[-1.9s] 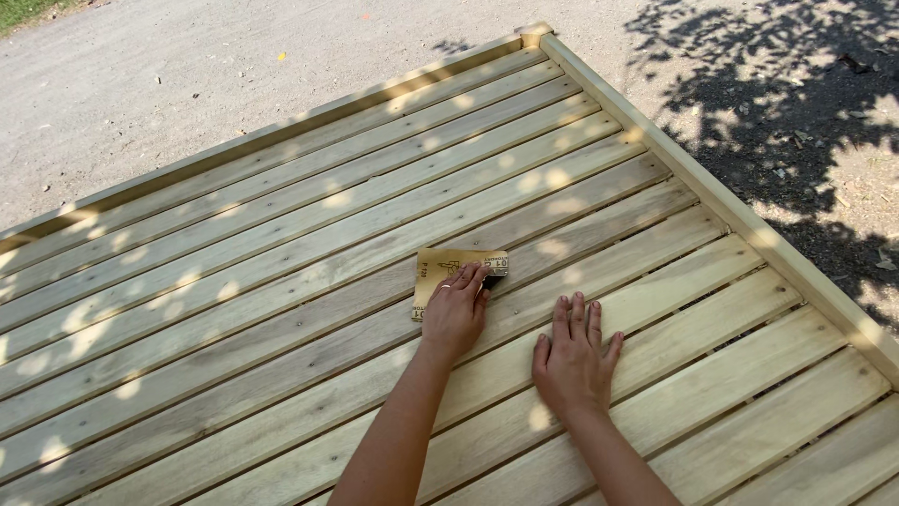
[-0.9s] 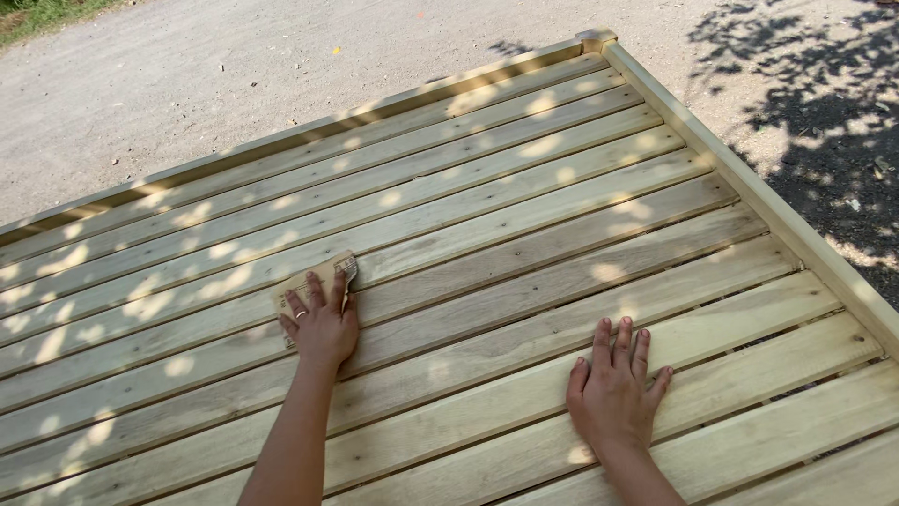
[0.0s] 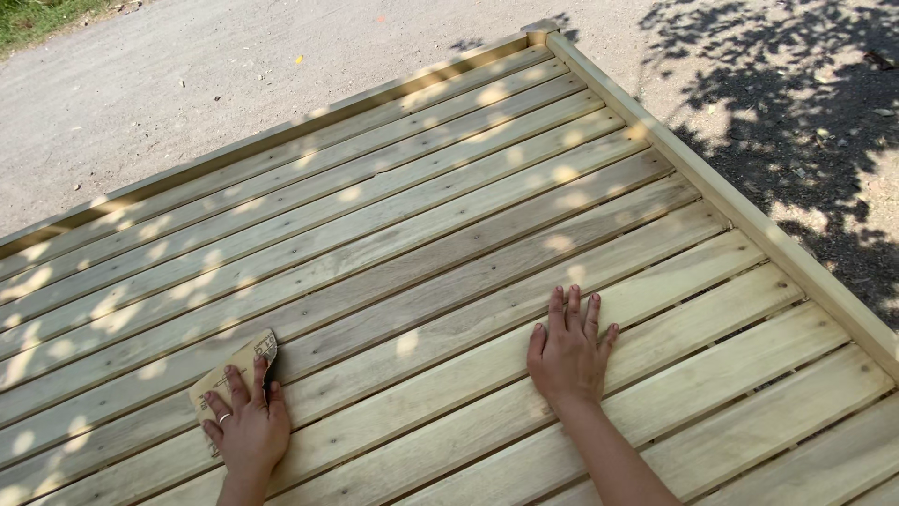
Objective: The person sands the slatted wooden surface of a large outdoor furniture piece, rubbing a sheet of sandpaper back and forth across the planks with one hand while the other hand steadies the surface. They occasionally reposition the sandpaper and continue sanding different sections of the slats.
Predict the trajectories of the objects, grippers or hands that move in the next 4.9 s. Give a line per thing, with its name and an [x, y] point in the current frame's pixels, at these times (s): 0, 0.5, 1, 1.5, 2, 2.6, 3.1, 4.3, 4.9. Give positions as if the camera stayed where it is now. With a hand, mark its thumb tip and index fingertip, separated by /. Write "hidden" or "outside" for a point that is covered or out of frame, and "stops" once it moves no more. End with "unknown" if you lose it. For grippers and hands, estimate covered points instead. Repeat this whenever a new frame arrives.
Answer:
tan sandpaper sheet: [233, 385] [658, 255] [238, 484] [708, 360] outside [546, 434] outside [274, 462] [337, 447]
left hand: [276, 382]/[256, 353] [689, 289]/[689, 251] [298, 456]/[278, 418] [761, 414]/[762, 360] outside [578, 472]/[570, 418] outside outside outside/[168, 504]
right hand: [540, 329]/[559, 289] [769, 389]/[799, 345] [755, 369]/[773, 337] [783, 386]/[780, 351] [497, 409]/[483, 380] outside/[603, 472] [448, 488]/[437, 449] outside/[231, 493] [314, 493]/[291, 451]

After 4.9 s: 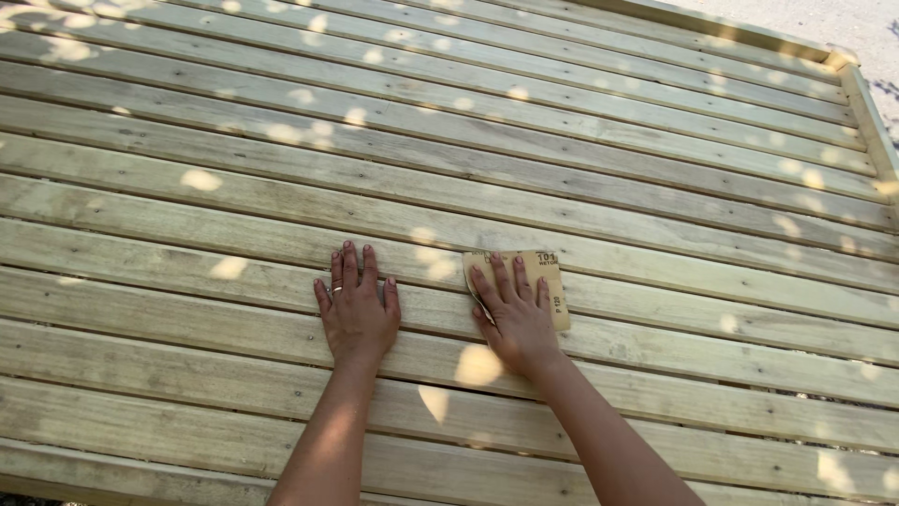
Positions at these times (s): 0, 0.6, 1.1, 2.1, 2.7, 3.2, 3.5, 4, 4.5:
tan sandpaper sheet: [517, 290] [583, 325] [537, 288] [549, 366] [546, 362] [539, 346] [587, 363] [567, 346] [540, 333]
right hand: [479, 310]/[475, 270] [532, 325]/[528, 291] [504, 304]/[505, 268] [505, 370]/[503, 331] [504, 369]/[503, 328] [503, 361]/[499, 320] [538, 377]/[523, 337] [531, 362]/[518, 324] [495, 352]/[487, 311]

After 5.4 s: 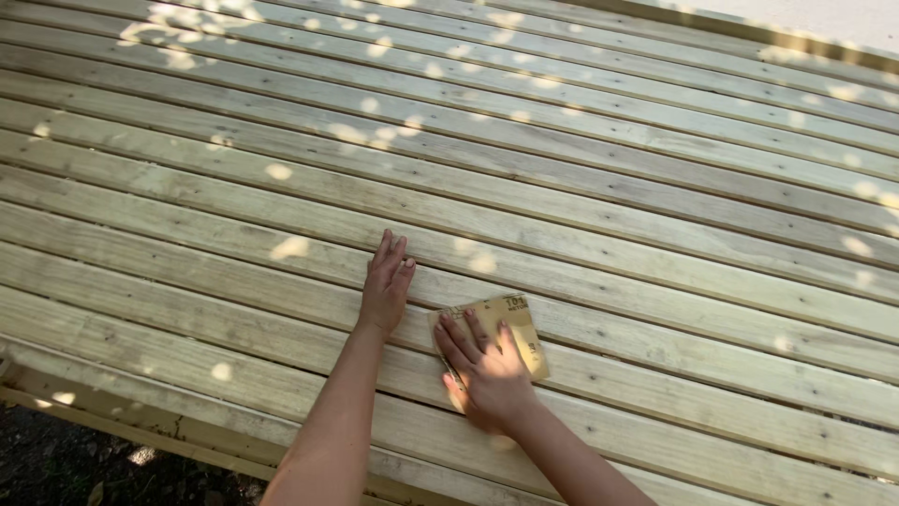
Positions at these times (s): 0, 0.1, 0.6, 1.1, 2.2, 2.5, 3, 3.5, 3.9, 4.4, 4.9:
tan sandpaper sheet: [490, 340] [545, 367] [261, 281] [501, 381] [234, 292] [189, 289] [81, 263] [340, 329] [18, 251] [243, 312] [101, 252]
left hand: [411, 257]/[404, 230] [354, 268]/[348, 242] [188, 330]/[130, 320] [195, 332]/[130, 319] [103, 340]/[84, 354] [108, 333]/[88, 344] [46, 324]/[4, 327] outside outside outside [1, 314]/outside
right hand: [449, 377]/[443, 328] [499, 400]/[488, 349] [217, 330]/[196, 296] [492, 434]/[456, 414] [223, 359]/[193, 356] [176, 327]/[146, 317] [61, 312]/[25, 294] [335, 385]/[309, 371] outside [239, 365]/[202, 347] [73, 306]/[55, 277]

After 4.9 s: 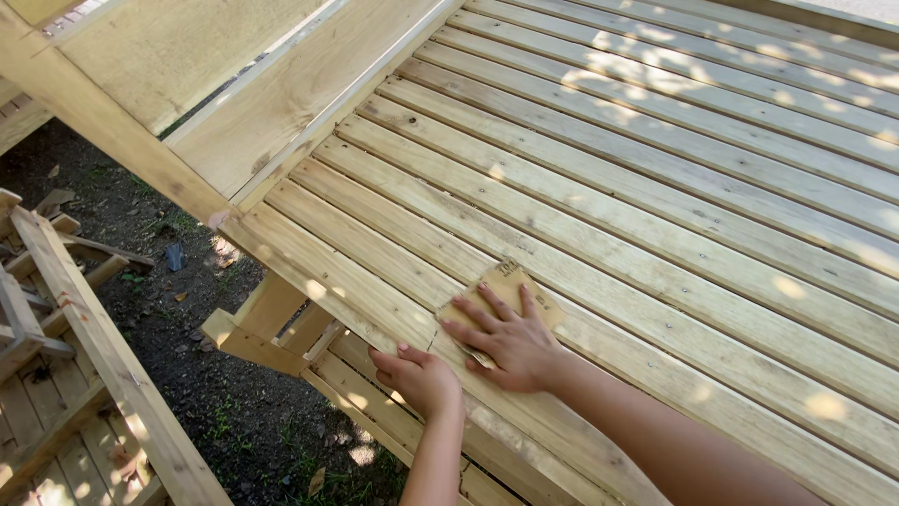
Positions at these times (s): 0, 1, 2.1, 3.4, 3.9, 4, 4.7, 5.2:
tan sandpaper sheet: [499, 309] outside [714, 247] [703, 285] [784, 357] [652, 310] [632, 300] [894, 459]
left hand: [404, 348]/[372, 351] [557, 333]/[554, 291] [537, 287]/[522, 251] [518, 264]/[506, 224] [521, 271]/[500, 226] [529, 261]/[499, 216] [600, 320]/[639, 285] outside
right hand: [470, 363]/[449, 322] [850, 435]/outside [663, 230]/[690, 205] [651, 289]/[658, 255] [716, 332]/[747, 303] [591, 312]/[612, 276] outside outside

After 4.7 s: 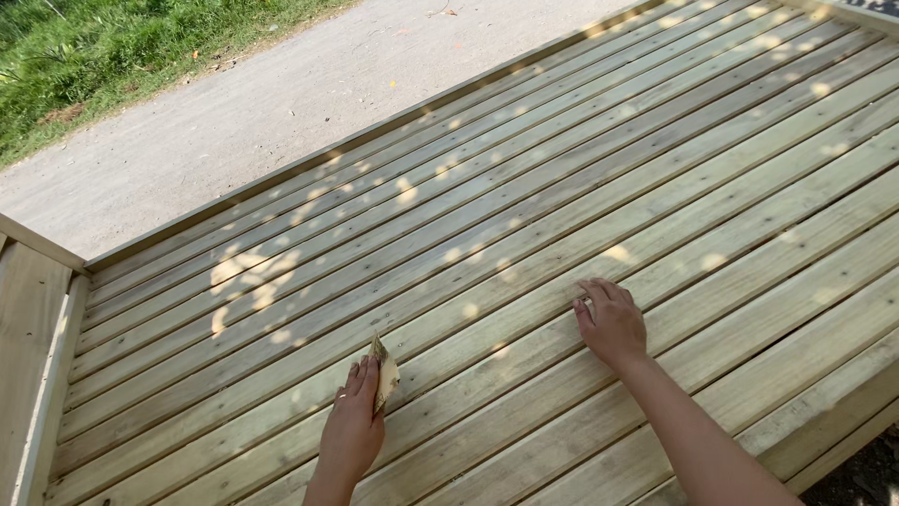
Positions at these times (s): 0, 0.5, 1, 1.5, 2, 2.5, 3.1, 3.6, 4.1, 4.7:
tan sandpaper sheet: [382, 374] [546, 295] [523, 341] [516, 357] [527, 347] [528, 363] [526, 357] [473, 384] [490, 347] [472, 392]
left hand: [381, 407]/[376, 362] [590, 312]/[578, 274] [564, 351]/[560, 318] [555, 362]/[546, 326] [569, 352]/[560, 319] [571, 373]/[565, 337] [564, 371]/[562, 331] [509, 392]/[504, 356] [526, 356]/[525, 324] [507, 408]/[512, 372]
right hand: [573, 301]/[580, 279] [612, 329]/[623, 294] [612, 329]/[623, 294] [611, 322]/[623, 288] [610, 323]/[621, 288] [611, 324]/[622, 289] [612, 323]/[624, 290] [591, 345]/[614, 307] stops

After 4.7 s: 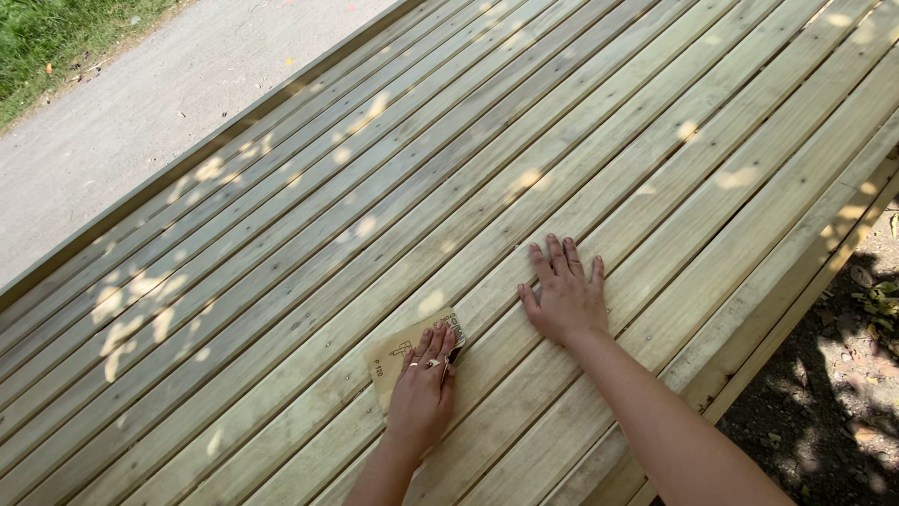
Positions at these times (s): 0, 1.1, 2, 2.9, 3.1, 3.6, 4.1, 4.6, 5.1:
tan sandpaper sheet: [413, 360] [500, 286] [359, 373] [342, 386] [394, 335] [389, 366] [494, 294] [370, 414] [478, 292]
left hand: [451, 366]/[451, 329] [539, 298]/[540, 263] [396, 376]/[394, 338] [375, 392]/[379, 355] [429, 341]/[429, 304] [425, 380]/[431, 340] [525, 320]/[535, 277] [404, 420]/[407, 378] [517, 294]/[516, 260]
right hand: [522, 288]/[535, 244] [562, 272]/[572, 226] [522, 284]/[531, 241] [507, 294]/[520, 251] [507, 300]/[521, 257] [519, 287]/[527, 249] [566, 291]/[586, 248] [558, 285]/[577, 239] [560, 282]/[581, 236]

